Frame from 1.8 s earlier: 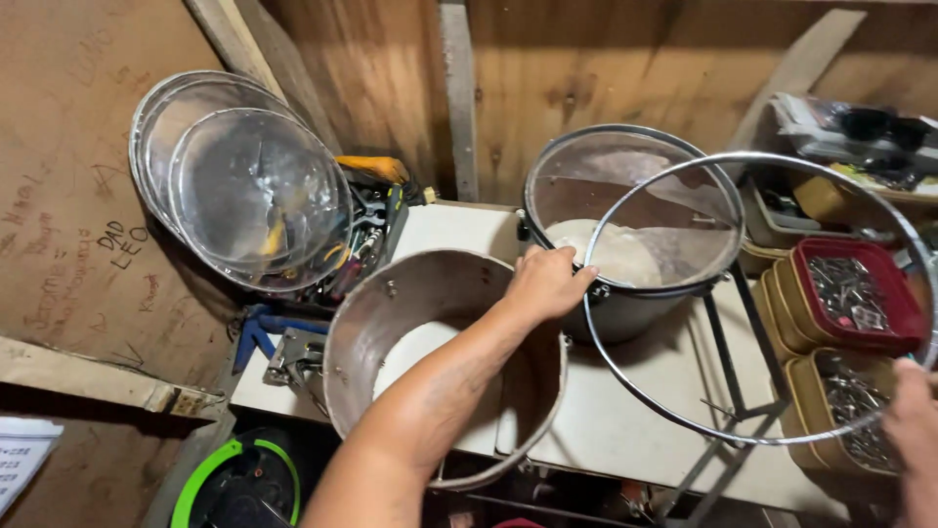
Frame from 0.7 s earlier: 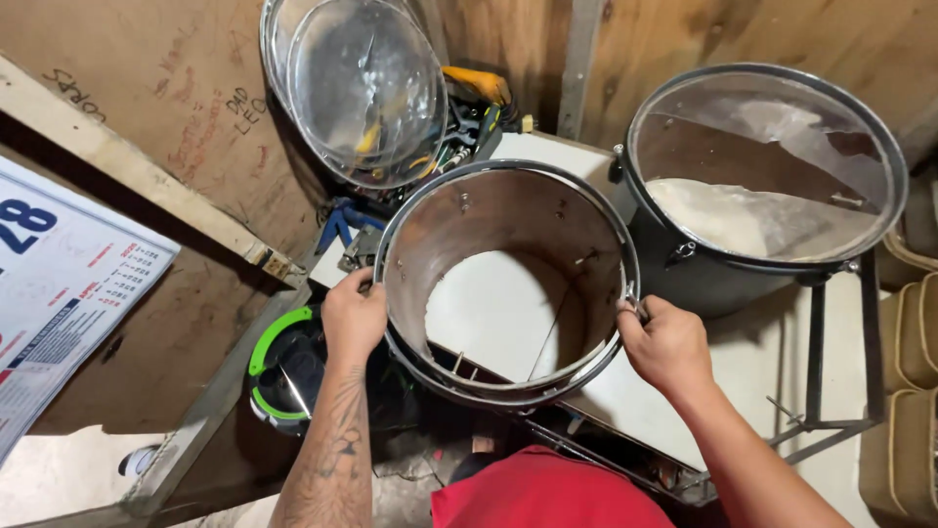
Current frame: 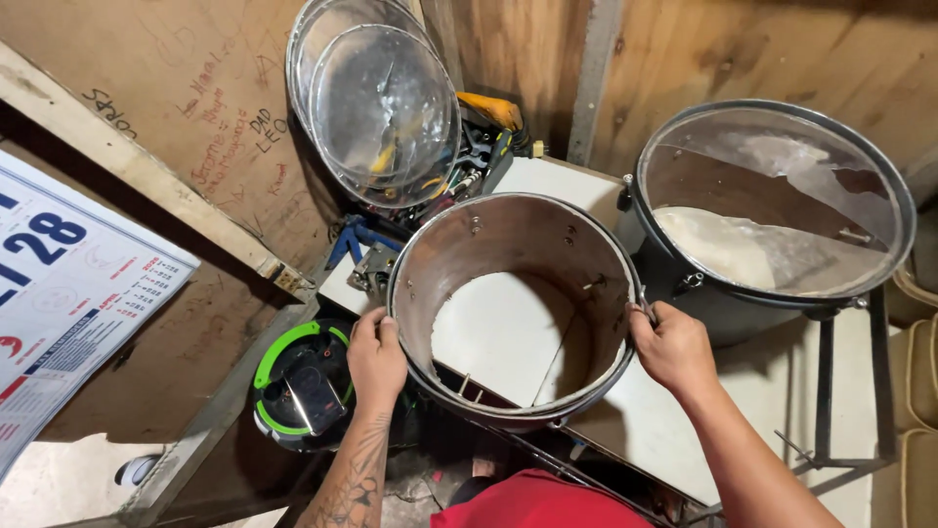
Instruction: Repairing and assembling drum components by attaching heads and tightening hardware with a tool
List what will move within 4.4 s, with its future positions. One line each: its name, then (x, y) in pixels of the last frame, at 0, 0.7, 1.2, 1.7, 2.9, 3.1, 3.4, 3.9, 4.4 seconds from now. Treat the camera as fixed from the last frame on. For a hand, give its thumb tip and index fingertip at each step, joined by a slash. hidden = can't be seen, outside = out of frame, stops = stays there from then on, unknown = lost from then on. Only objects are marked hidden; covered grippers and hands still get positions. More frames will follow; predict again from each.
chrome drum hoop: (513, 308) (508, 302) (514, 301) (515, 310) (525, 218) (555, 200) (575, 179) stops
open drum shell: (513, 305) (513, 305) (509, 303) (511, 308) (521, 230) (549, 214) (568, 197) stops
drum with torn clear head: (767, 219) (767, 219) (767, 219) (767, 219) (797, 347) (816, 363) (812, 371) (811, 386) (811, 386)
metal drum carrier frame: (821, 461) (821, 461) (821, 461) (821, 461) (547, 478) (541, 451) (521, 412) (565, 471) (565, 471)
L-shaped socket wrench: (646, 307) (653, 307) (658, 364) (705, 361) outside outside outside (704, 476) (601, 406)
left hand: (387, 318)/(385, 307) (391, 324)/(382, 319) (411, 346)/(392, 333) (392, 315)/(391, 304) (472, 301)/(443, 267) (469, 265)/(465, 234) (479, 227)/(481, 205) (607, 418)/(604, 415) (619, 370)/(625, 367)
right hand: (633, 309)/(644, 333) (627, 307)/(643, 318) (620, 326)/(632, 343) (662, 362)/(687, 365) outside outside outside (690, 457)/(693, 427) (586, 412)/(585, 395)

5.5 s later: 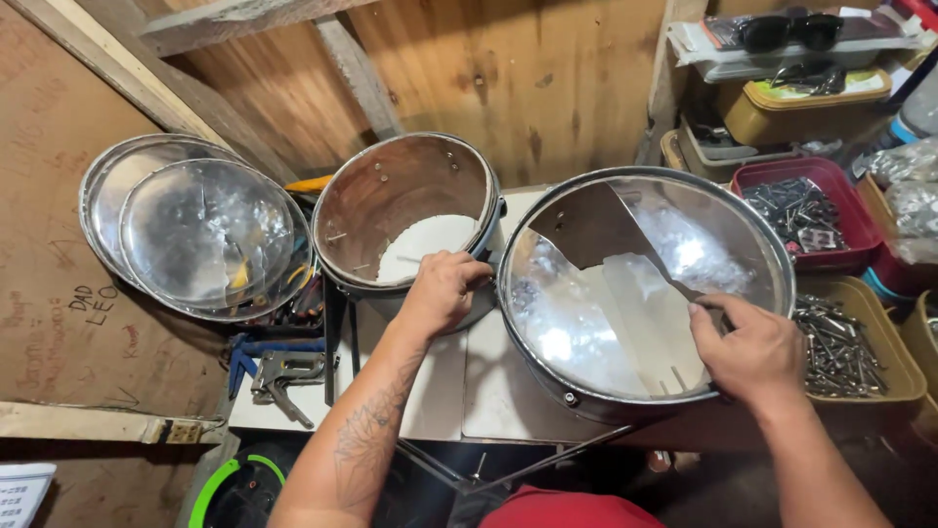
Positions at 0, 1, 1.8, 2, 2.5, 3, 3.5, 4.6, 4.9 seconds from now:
L-shaped socket wrench: (440, 267) (467, 290) (520, 268) (486, 263) (481, 306) (507, 282) (490, 302) (493, 269) hidden
left hand: (468, 291)/(491, 277) (453, 317)/(453, 299) (553, 233)/(548, 213) (469, 214)/(477, 190) (465, 360)/(466, 362) (534, 237)/(532, 239) (494, 318)/(477, 347) (485, 247)/(478, 267) (501, 274)/(489, 311)

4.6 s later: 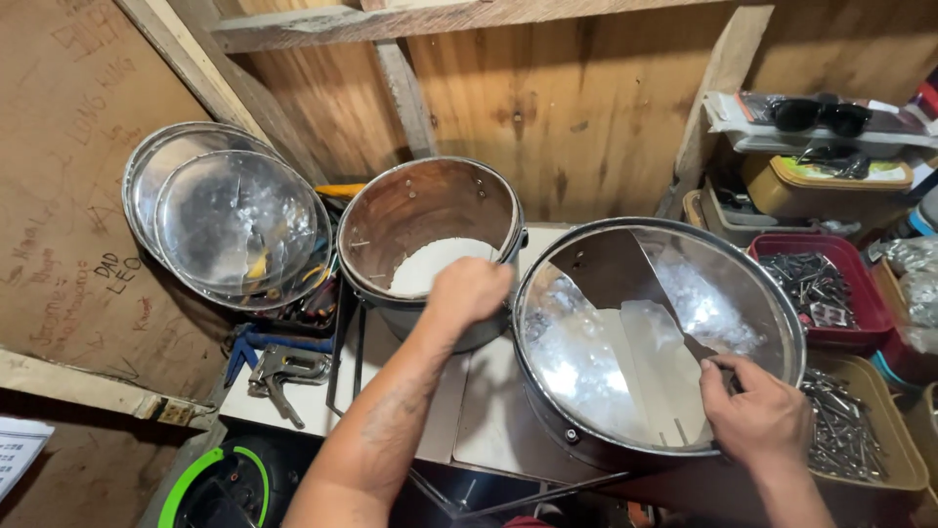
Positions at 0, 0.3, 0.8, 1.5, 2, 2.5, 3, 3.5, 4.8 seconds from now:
left hand: (506, 271)/(495, 289) (519, 299)/(501, 333) (517, 289)/(499, 321) (504, 282)/(491, 311) (504, 285)/(490, 311) (501, 284)/(485, 306) (503, 285)/(490, 311) (507, 286)/(488, 312) (504, 287)/(500, 316)

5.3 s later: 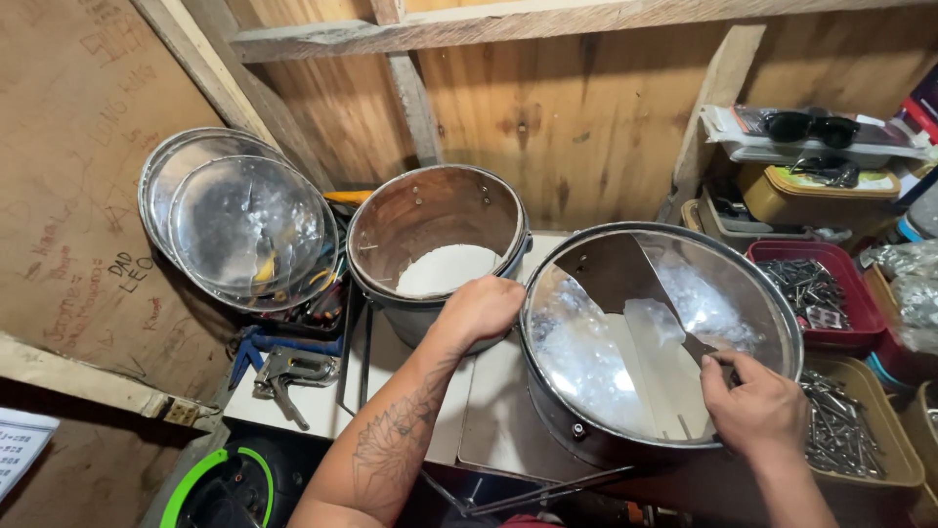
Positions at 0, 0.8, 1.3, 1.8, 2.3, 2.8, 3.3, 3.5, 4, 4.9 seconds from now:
drum with torn clear head: (661, 342) (640, 339) stops
L-shaped socket wrench: hidden (469, 367) (495, 314) (500, 316) (501, 315) (501, 318) (507, 317) (499, 317) (497, 310) (517, 363)
metal tension bolt: hidden hidden (506, 316) (503, 311) (504, 309) (505, 312) (504, 314) (500, 307) (502, 303) (563, 345)
left hand: (516, 294)/(516, 317) (506, 289)/(495, 297) (488, 325)/(499, 317) (499, 321)/(514, 313) (508, 325)/(517, 313) (508, 324)/(515, 314) (513, 322)/(519, 316) (509, 322)/(511, 316) (510, 316)/(511, 307) (559, 353)/(567, 326)
right hand: (710, 365)/(712, 362) (540, 322)/(538, 313) (509, 305)/(524, 305) (499, 304)/(515, 304) (502, 308)/(509, 303) (506, 308)/(507, 304) (505, 308)/(502, 304) (497, 302)/(510, 299) (500, 303)/(499, 287) (576, 357)/(573, 346)

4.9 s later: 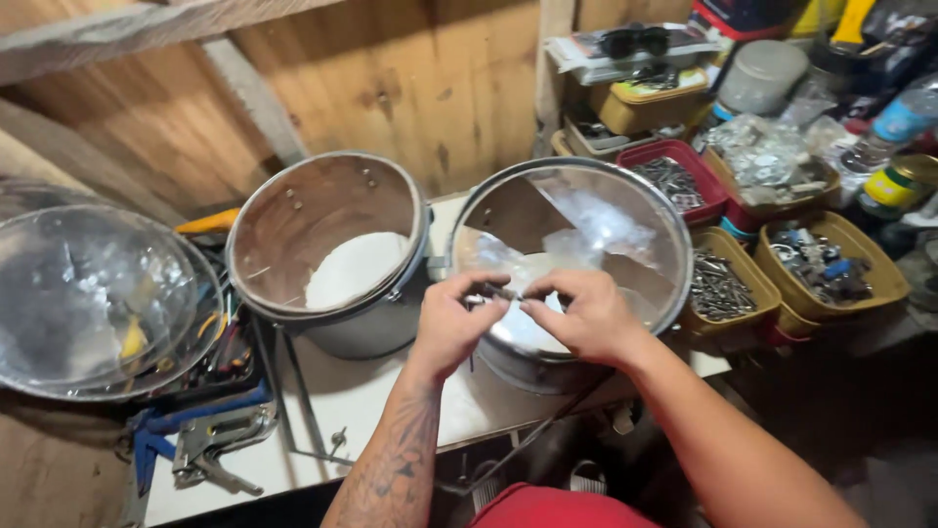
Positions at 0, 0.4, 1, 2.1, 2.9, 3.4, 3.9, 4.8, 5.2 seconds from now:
L-shaped socket wrench: (475, 330) (615, 378) (682, 422) (477, 382) (485, 342) (523, 362) (518, 372) (471, 367) (537, 380)
metal tension bolt: (513, 296) (665, 362) (752, 343) (634, 424) (639, 454) (639, 449) (585, 427) hidden hidden
left hand: (511, 306)/(509, 277) (648, 368)/(651, 351) (712, 438)/(698, 412) (541, 381)/(552, 364) (531, 365)/(549, 366) (520, 376)/(543, 358) (505, 386)/(517, 366) (442, 401)/(444, 369) (587, 449)/(583, 432)
right hand: (529, 303)/(523, 294) (679, 372)/(671, 365) (765, 350)/(763, 359) (620, 424)/(617, 416) (614, 450)/(612, 444) (612, 446)/(610, 440) (561, 428)/(559, 406) (536, 392)/(541, 369) (563, 393)/(564, 357)

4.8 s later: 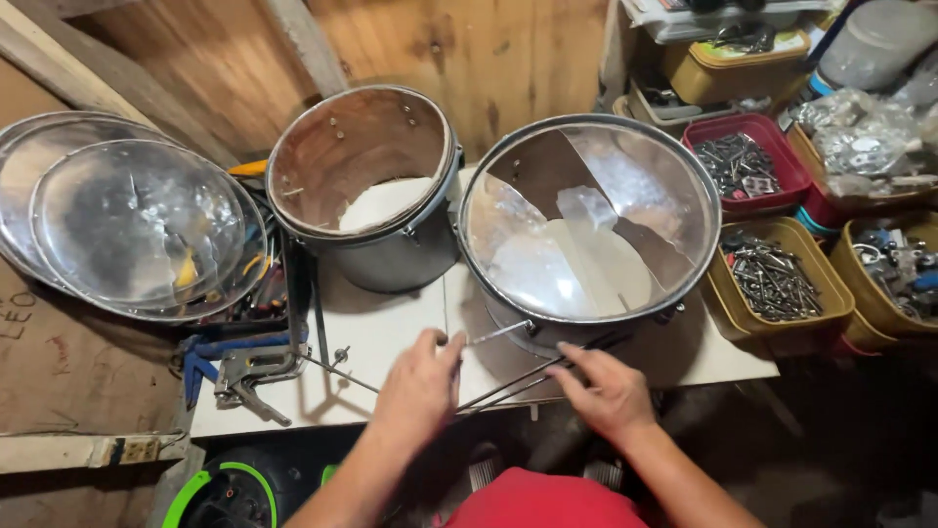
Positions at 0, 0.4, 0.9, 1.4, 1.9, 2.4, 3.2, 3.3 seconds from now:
L-shaped socket wrench: (491, 336) (557, 358) (524, 289) (486, 354) (570, 361) (540, 296) (488, 352) (507, 362)
metal tension bolt: hidden hidden hidden (618, 397) (688, 352) (687, 339) (700, 331) (701, 331)
left hand: (459, 366)/(463, 335) (600, 434)/(598, 416) (523, 226)/(532, 191) (444, 399)/(441, 383) (628, 429)/(632, 409) (561, 237)/(579, 230) (455, 418)/(468, 378) (499, 437)/(512, 411)
right hand: (555, 369)/(563, 347) (584, 375)/(590, 338) (583, 382)/(591, 338) (608, 405)/(601, 397) (688, 370)/(683, 355) (693, 351)/(688, 349) (688, 370)/(694, 346) (673, 388)/(676, 373)

